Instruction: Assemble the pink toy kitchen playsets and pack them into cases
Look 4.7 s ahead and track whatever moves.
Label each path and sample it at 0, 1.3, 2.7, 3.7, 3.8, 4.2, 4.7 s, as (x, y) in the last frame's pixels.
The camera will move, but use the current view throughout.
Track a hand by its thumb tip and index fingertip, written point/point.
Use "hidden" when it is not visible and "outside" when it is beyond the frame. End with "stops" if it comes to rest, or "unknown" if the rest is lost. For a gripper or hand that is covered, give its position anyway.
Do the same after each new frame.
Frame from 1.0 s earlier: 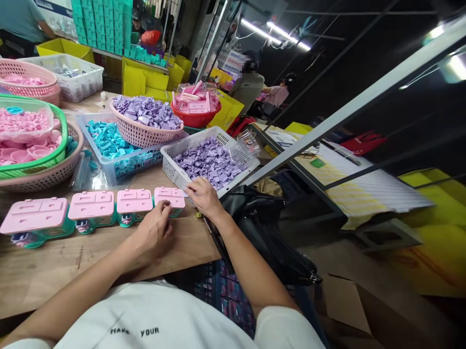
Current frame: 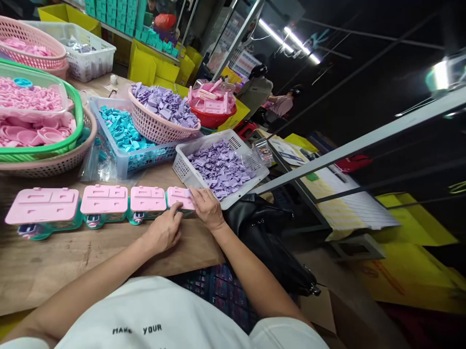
purple plastic toy flap: hidden (163, 213) (160, 191) (155, 186) (156, 185) (158, 188) hidden
left hand: (175, 229)/(183, 218) (168, 204)/(167, 211) (157, 189)/(155, 184) (165, 190)/(150, 191) (166, 188)/(151, 191) (160, 193)/(150, 193) unknown
right hand: (191, 196)/(187, 186) (166, 219)/(161, 206) (161, 195)/(156, 186) (160, 189)/(159, 191) (161, 187)/(158, 189) (160, 189)/(158, 192) (133, 197)/(127, 195)

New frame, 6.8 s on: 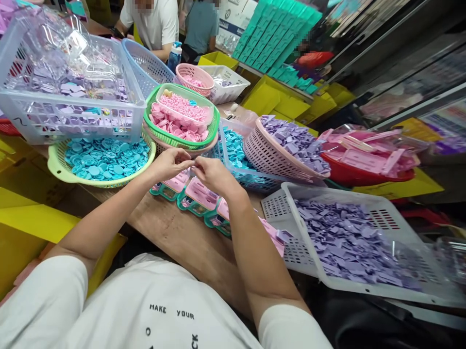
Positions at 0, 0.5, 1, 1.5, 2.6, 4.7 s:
purple plastic toy flap: (192, 164) (181, 170) (183, 167) (183, 172) (180, 175) (180, 175)
left hand: (192, 165)/(191, 161) (183, 173)/(180, 171) unknown
right hand: (191, 168)/(189, 172) (184, 171)/(185, 174) (182, 168)/(182, 171) (184, 178)/(183, 178) (244, 163)/(235, 163) unknown

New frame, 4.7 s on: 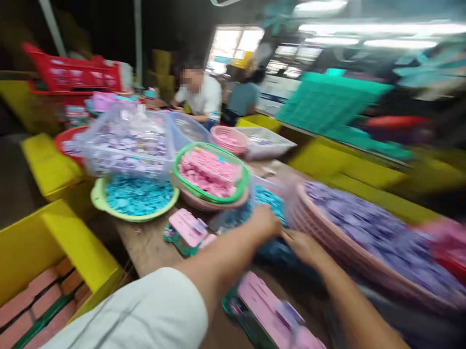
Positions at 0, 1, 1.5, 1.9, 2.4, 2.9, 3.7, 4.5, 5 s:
left hand: (269, 224)/(266, 228) (278, 223)/(274, 225) (286, 224)/(280, 224) (285, 189)/(291, 194) (296, 180)/(295, 191) (277, 150)/(285, 154) (288, 171)/(288, 169) (278, 198)/(281, 199) (275, 197)/(277, 198)

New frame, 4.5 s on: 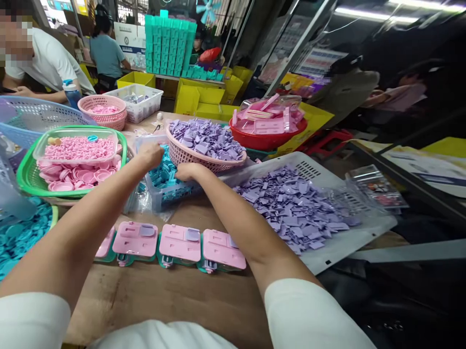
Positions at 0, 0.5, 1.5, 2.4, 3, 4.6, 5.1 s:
blue plastic toy flap: hidden hidden hidden (241, 293) (222, 230) hidden hidden
left hand: (157, 162)/(161, 161) (154, 164)/(158, 162) (167, 166)/(164, 161) (192, 306)/(204, 294) (205, 278)/(218, 252) unknown

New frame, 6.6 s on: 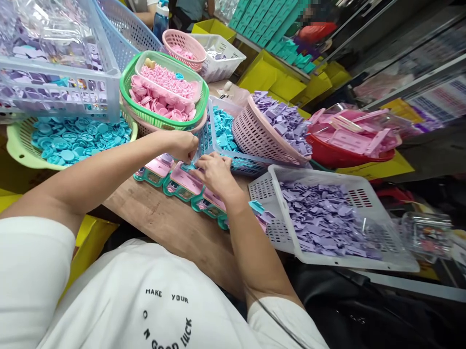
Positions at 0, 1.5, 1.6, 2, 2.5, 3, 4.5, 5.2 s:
left hand: (185, 160)/(187, 163) (150, 148)/(153, 150) (151, 149)/(152, 151) (150, 153)/(148, 151) (166, 89)/(159, 89) (155, 90)/(154, 75) (140, 62)/(148, 65) (148, 78)/(151, 71)
right hand: (186, 166)/(192, 173) (158, 154)/(157, 150) (158, 154)/(158, 152) (156, 156)/(155, 155) (166, 107)/(173, 112) (167, 114)/(171, 110) (149, 67)/(146, 72) (174, 73)/(173, 72)

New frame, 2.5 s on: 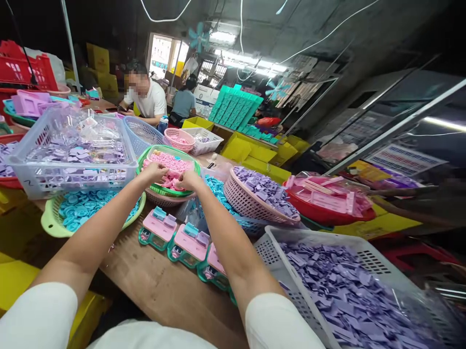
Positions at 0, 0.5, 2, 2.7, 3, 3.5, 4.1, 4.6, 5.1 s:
handful of pink toy bowls: hidden (159, 172) (156, 167) (158, 169) (159, 170) (160, 171) (162, 172) (201, 302) (203, 296)
small pink toy faucet pieces: hidden hidden hidden hidden (184, 162) (184, 159) (185, 159) (226, 313) (222, 309)
left hand: (175, 171)/(170, 171) (166, 171)/(166, 162) (157, 156)/(163, 157) (162, 164)/(165, 161) (162, 165)/(165, 161) (165, 164)/(167, 161) (168, 164)/(169, 162) (201, 301)/(206, 308) (207, 297)/(217, 289)
right hand: (175, 181)/(179, 184) (175, 185)/(178, 181) (164, 160)/(161, 161) (180, 158)/(179, 158) (184, 159)/(181, 155) (181, 160)/(180, 162) (185, 157)/(183, 159) (217, 311)/(214, 314) (221, 309)/(218, 308)

